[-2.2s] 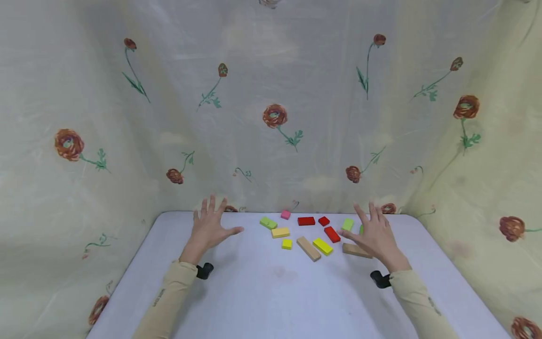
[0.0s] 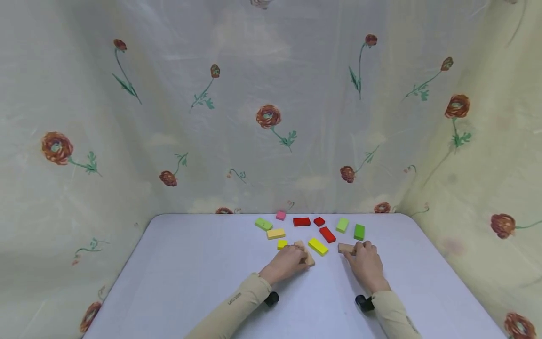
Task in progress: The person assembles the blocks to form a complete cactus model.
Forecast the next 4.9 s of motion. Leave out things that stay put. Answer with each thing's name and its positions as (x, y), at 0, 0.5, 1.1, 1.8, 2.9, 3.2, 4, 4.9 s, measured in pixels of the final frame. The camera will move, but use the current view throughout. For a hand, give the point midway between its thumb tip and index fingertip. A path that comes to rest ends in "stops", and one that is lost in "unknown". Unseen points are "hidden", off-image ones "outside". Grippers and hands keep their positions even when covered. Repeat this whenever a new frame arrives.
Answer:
long wooden block: (305, 253) (302, 261) (275, 299) (270, 319) stops
long wooden block: (349, 249) (349, 249) (349, 249) (349, 249) (349, 249) (349, 249) (350, 249) (343, 270)
left hand: (311, 258) (307, 266) (279, 307) (275, 326) (276, 325) (273, 329) stops
right hand: (351, 247) (350, 245) (349, 243) (349, 243) (349, 243) (349, 244) (352, 246) (345, 262)

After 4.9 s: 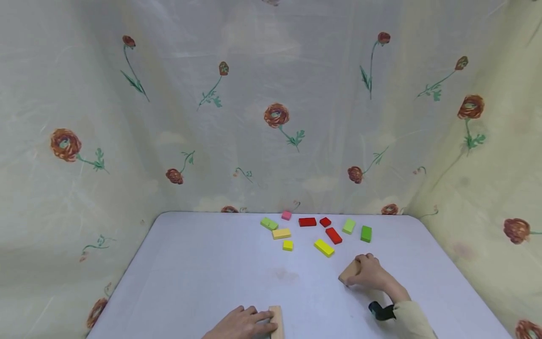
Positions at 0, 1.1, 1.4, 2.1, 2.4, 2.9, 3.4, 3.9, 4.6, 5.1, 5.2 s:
long wooden block: (350, 272) (289, 276) (279, 278) (275, 285) (275, 288) stops
right hand: (352, 264) (292, 268) (283, 269) (279, 275) (278, 277) (278, 279) (279, 270) (294, 249) (296, 235) (294, 239) (294, 239)

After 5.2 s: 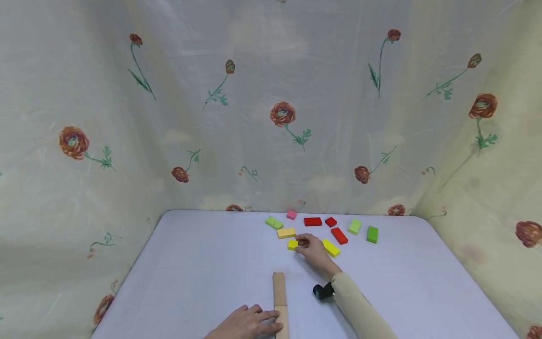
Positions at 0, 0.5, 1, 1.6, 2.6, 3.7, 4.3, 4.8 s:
small yellow square block: (293, 245) (290, 248) (280, 259) (278, 266) stops
right hand: (299, 239) (296, 243) (288, 252) (285, 259) (287, 255) (332, 239) (332, 244) (326, 248)

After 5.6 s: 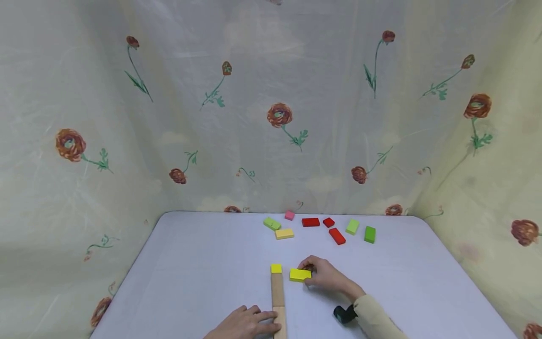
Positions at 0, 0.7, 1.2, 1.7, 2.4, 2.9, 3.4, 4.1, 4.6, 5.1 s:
bright yellow rectangular block: (301, 275) (294, 283) stops
dark green rectangular block: (370, 234) (370, 234) (370, 234) (370, 234) (370, 234) (370, 234) (370, 234) (369, 234) (368, 236) (360, 243)
right hand: (304, 268) (298, 277) (296, 276) (305, 261) (352, 238) (372, 228) (373, 227) (371, 229) (370, 232) (360, 240)

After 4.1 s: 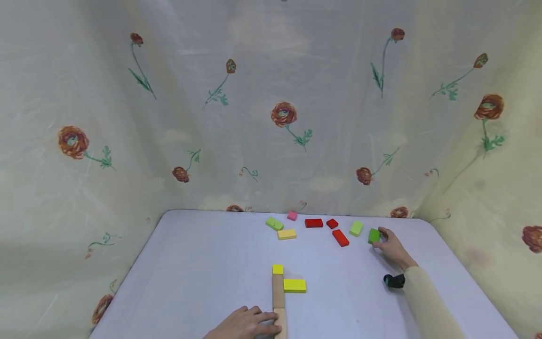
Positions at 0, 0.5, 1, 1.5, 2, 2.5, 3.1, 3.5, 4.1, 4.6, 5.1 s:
dark green rectangular block: (373, 236) (372, 239) (364, 246) (343, 253) (320, 261) (307, 266) (305, 269) stops
right hand: (375, 231) (374, 235) (364, 242) (345, 248) (322, 254) (310, 260) (308, 263) (308, 264) (313, 256) (331, 238) (339, 230)

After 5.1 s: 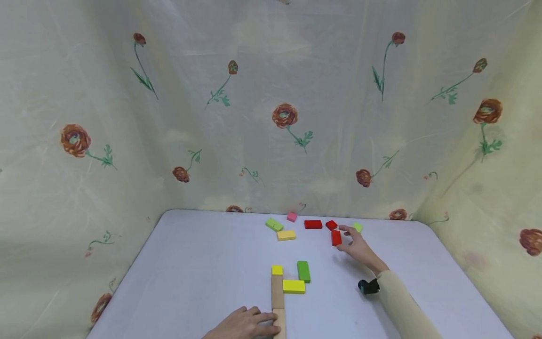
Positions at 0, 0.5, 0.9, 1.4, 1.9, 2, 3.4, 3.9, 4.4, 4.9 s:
red rectangular block: (336, 238) (336, 238) (336, 239) (335, 239) (327, 242) (324, 242) (301, 252) stops
right hand: (339, 232) (339, 232) (339, 234) (338, 235) (330, 237) (328, 237) (305, 245) (307, 243) (332, 227) (357, 226)

